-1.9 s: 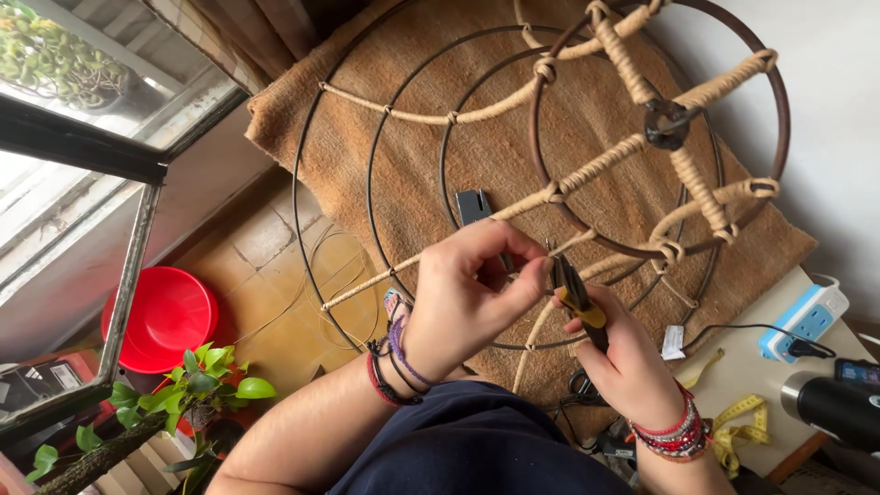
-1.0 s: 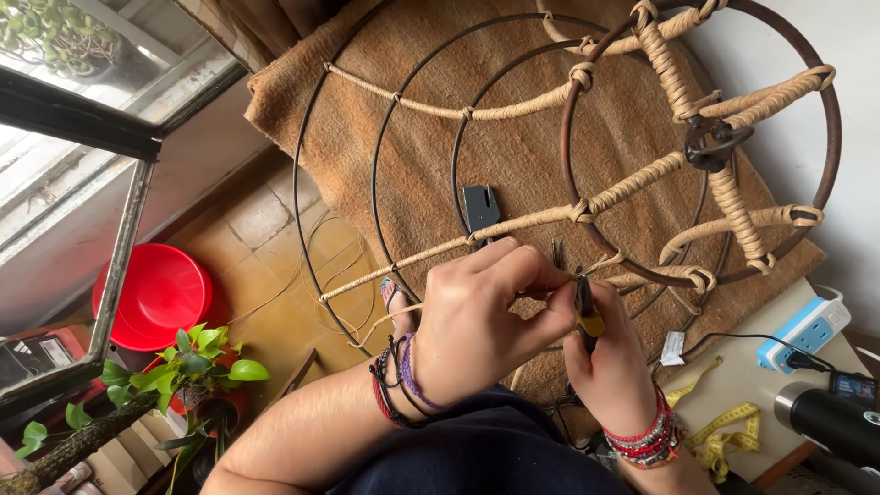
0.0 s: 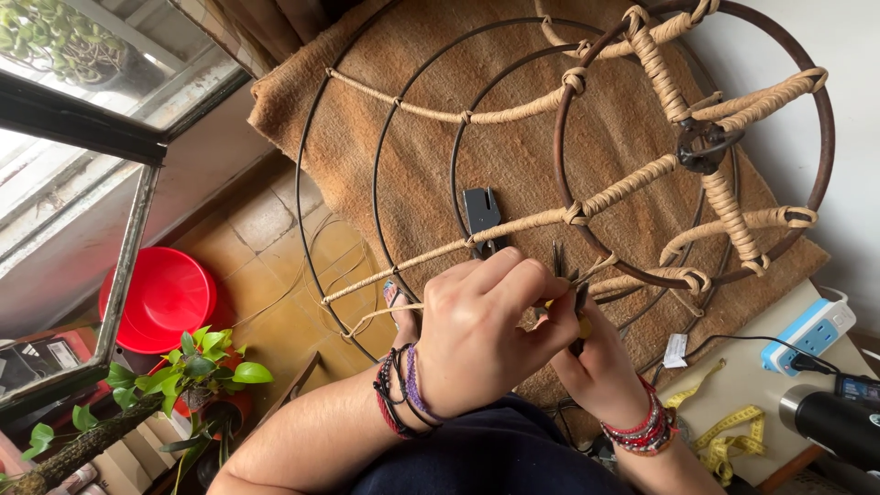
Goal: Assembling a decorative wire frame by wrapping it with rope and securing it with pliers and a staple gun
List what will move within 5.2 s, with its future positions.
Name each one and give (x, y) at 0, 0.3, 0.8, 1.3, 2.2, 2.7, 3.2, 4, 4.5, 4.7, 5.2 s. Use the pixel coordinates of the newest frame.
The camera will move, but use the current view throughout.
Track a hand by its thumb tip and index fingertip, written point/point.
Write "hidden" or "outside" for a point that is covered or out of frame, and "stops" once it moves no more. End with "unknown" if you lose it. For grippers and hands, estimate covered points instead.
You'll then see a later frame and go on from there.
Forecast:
yellow and black pliers: (580, 316) (582, 314) (579, 309) (579, 307) (612, 328) (638, 379) (667, 364) (725, 355) (715, 327) (723, 329) (729, 325)
loose tan rope strand: (386, 311) (386, 307) (382, 310) (392, 340) (492, 397) (461, 239) (460, 196) (446, 226) (471, 218) (476, 212) (468, 205)
left hand: (571, 290)/(554, 303) (569, 289)/(548, 305) (561, 286)/(537, 306) (560, 291)/(546, 303) (604, 323)/(632, 299) (701, 282)/(670, 264) (722, 263)/(674, 245) (685, 269)/(683, 248) (697, 261)/(656, 226) (695, 261)/(647, 227) (692, 264)/(643, 231)
right hand: (552, 332)/(544, 305) (559, 324)/(551, 300) (566, 316)/(564, 284) (561, 317)/(557, 293) (604, 364)/(578, 368) (626, 420)/(593, 391) (658, 419)/(613, 390) (724, 404)/(744, 344) (753, 374)/(775, 320) (798, 363)/(791, 324) (815, 335)/(792, 326)

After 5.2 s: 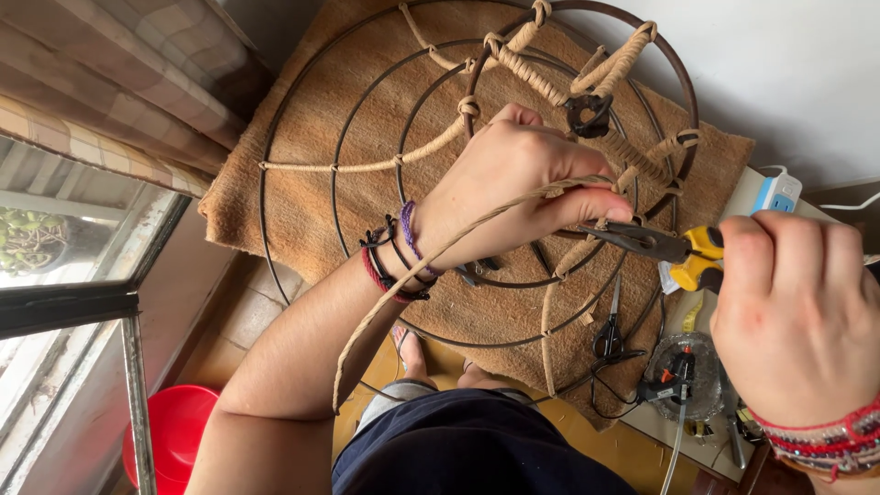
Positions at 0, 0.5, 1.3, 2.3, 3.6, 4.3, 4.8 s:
yellow and black pliers: (687, 252) (682, 252) (673, 299) (611, 292) (593, 288) (606, 285) (619, 306)
loose tan rope strand: (440, 250) (469, 279) (509, 294) (562, 253) (557, 249) (560, 249) (563, 244)
left hand: (628, 226)/(583, 213) (607, 229)/(605, 221) (513, 247)/(514, 243) (556, 279)/(561, 264) (550, 285)/(543, 276) (551, 287)/(555, 269) (565, 273)/(564, 267)
right hand: (751, 233)/(732, 232) (743, 232)/(717, 227) (684, 314)/(695, 281) (625, 320)/(606, 287) (618, 311)/(600, 282) (622, 311)/(604, 276) (628, 333)/(611, 308)

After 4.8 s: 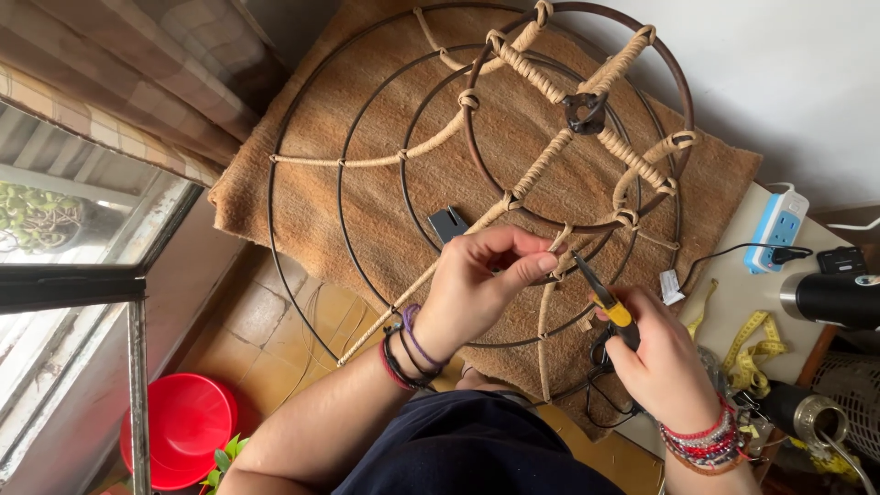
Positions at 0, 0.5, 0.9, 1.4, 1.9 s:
yellow and black pliers: (610, 305) (609, 327) (601, 383) (588, 361) (577, 300)
loose tan rope strand: (558, 242) (422, 291) stops
left hand: (553, 264)/(553, 259) (555, 244)/(556, 248) (543, 365)/(530, 329) (594, 353)/(594, 340) (586, 333)/(610, 321)
right hand: (618, 333)/(602, 306) (615, 354)/(598, 329) (586, 397)/(598, 375) (614, 435)/(632, 404) (661, 418)/(657, 418)

